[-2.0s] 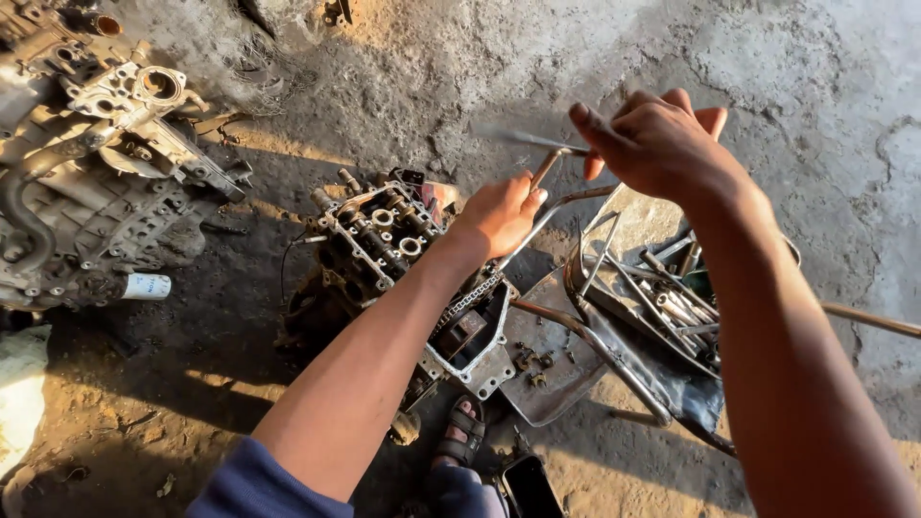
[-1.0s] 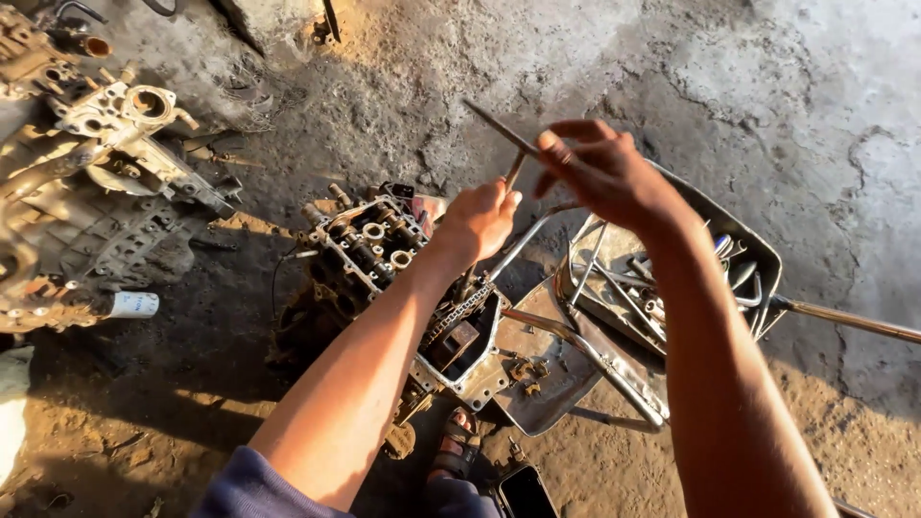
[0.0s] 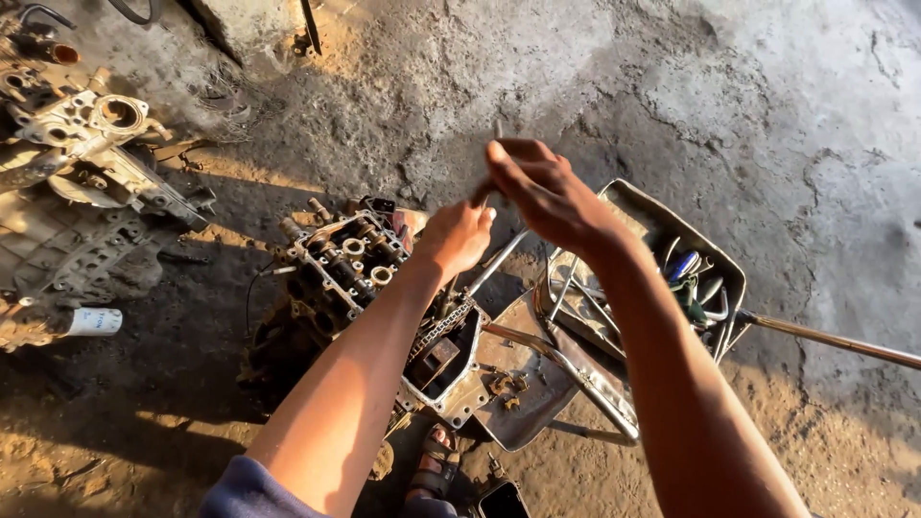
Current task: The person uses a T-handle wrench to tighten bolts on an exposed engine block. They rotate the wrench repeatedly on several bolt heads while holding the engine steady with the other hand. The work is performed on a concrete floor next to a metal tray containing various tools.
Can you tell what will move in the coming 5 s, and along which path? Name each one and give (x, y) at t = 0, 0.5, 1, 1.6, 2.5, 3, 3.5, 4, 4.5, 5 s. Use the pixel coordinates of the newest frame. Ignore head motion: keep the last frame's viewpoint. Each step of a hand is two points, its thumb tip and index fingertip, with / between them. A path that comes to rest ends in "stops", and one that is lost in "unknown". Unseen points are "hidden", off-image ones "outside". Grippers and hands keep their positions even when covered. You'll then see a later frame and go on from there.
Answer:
metal T-handle wrench: (482, 193) (503, 210) (511, 204) (516, 200) (502, 197) (499, 205) (497, 215) (492, 195) (490, 176) (519, 200)
left hand: (499, 220)/(486, 232) (504, 239)/(494, 246) (500, 239)/(492, 248) (503, 243)/(493, 254) (493, 246)/(483, 257) (497, 241)/(489, 252) (497, 246)/(487, 254) (493, 241)/(483, 253) (490, 207)/(483, 215) (505, 234)/(502, 241)
right hand: (482, 138)/(474, 190) (470, 145)/(495, 181) (487, 131)/(516, 190) (496, 126)/(514, 182) (511, 153)/(520, 223) (490, 151)/(486, 199) (467, 133)/(486, 184) (483, 131)/(514, 191) (529, 146)/(511, 156) (480, 169)/(496, 166)

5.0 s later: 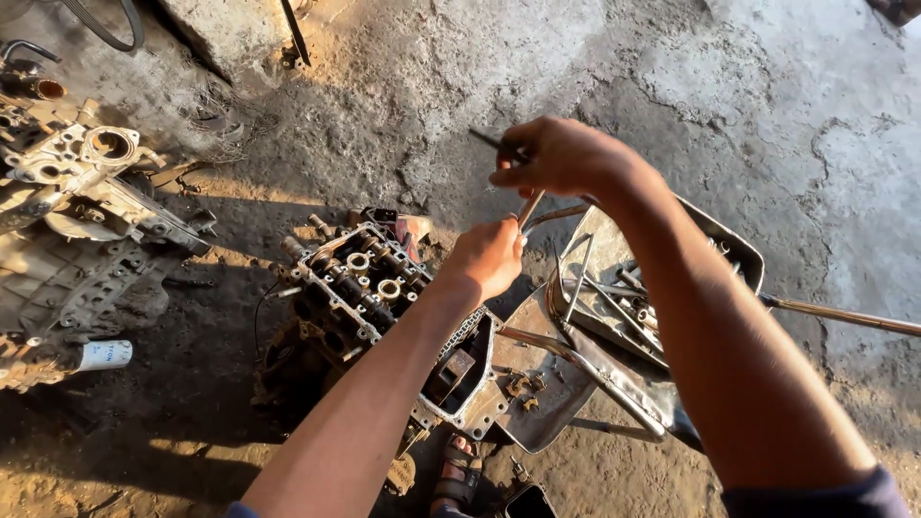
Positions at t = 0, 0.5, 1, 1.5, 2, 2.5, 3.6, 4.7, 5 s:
metal T-handle wrench: (528, 207) (499, 202) (494, 214) (486, 244) (467, 271) (460, 289) (443, 310) (439, 290) (476, 252)
left hand: (516, 244)/(513, 250) (501, 236)/(493, 239) (495, 269)/(488, 266) (448, 317)/(455, 326) (445, 312)/(425, 276) (482, 263)/(498, 191) (461, 251)/(447, 229) (442, 336)/(424, 274) (462, 285)/(456, 308)
right hand: (486, 179)/(502, 175) (530, 140)/(518, 145) (473, 180)/(474, 159) (481, 176)/(487, 169) (468, 223)/(462, 168) (482, 229)/(505, 218) (489, 239)/(497, 251) (482, 178)/(453, 197) (452, 210)/(457, 218)

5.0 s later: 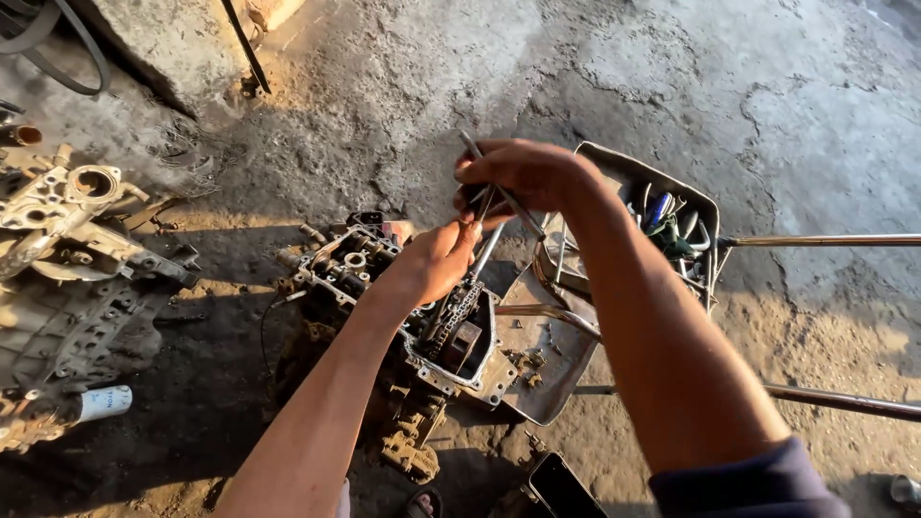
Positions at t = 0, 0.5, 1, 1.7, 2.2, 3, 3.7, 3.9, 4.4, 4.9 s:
metal T-handle wrench: (484, 204) (483, 211) (441, 217) (445, 218) (480, 219) (451, 220) (458, 225) (465, 220) (455, 236) (483, 227)
left hand: (479, 229)/(472, 259) (480, 239)/(467, 245) (471, 248)/(456, 251) (467, 244)/(458, 256) (484, 245)/(467, 259) (471, 252)/(458, 268) (460, 258)/(455, 270) (469, 255)/(454, 273) (457, 257)/(448, 272) (472, 266)/(463, 277)
right hand: (456, 172)/(461, 180) (526, 162)/(491, 184) (418, 192)/(433, 194) (418, 203)/(427, 191) (438, 179)/(453, 177) (440, 185)/(436, 184) (450, 157)/(439, 172) (506, 147)/(497, 155) (451, 165)/(447, 174) (453, 179)/(469, 186)

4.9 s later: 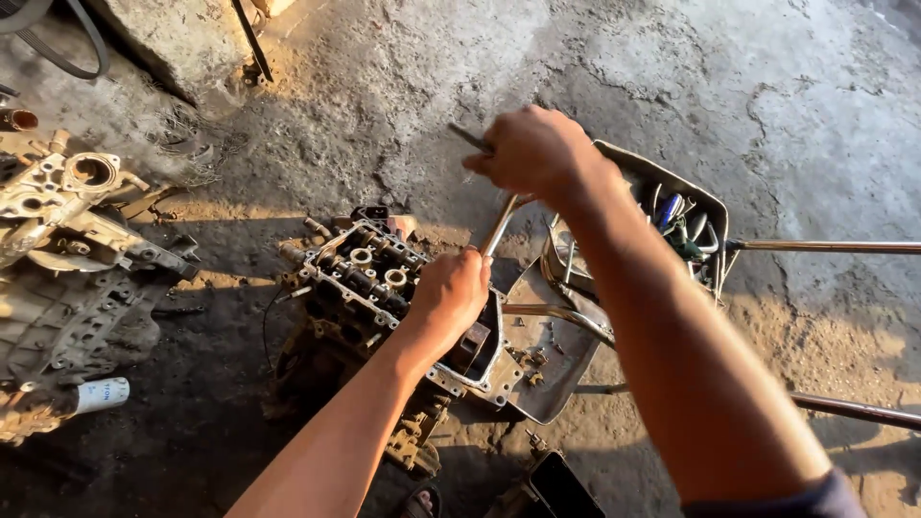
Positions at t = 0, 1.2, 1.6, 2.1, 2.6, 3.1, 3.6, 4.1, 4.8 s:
metal T-handle wrench: (499, 226) (489, 230) (491, 236) (490, 222) (484, 229) (496, 226) (511, 232) (495, 234) (505, 260)
left hand: (486, 265)/(475, 276) (478, 278)/(466, 294) (479, 274)/(464, 288) (487, 250)/(490, 253) (486, 259)/(477, 267) (499, 261)/(482, 271) (493, 278)/(482, 285) (490, 276)/(478, 279) (486, 291)/(478, 294)
right hand: (471, 176)/(487, 184) (474, 147)/(469, 151) (502, 161)/(482, 157) (456, 185)/(464, 176) (492, 148)/(484, 148) (509, 157)/(498, 155) (509, 167)/(499, 170) (483, 149)/(505, 161) (509, 199)/(530, 156)

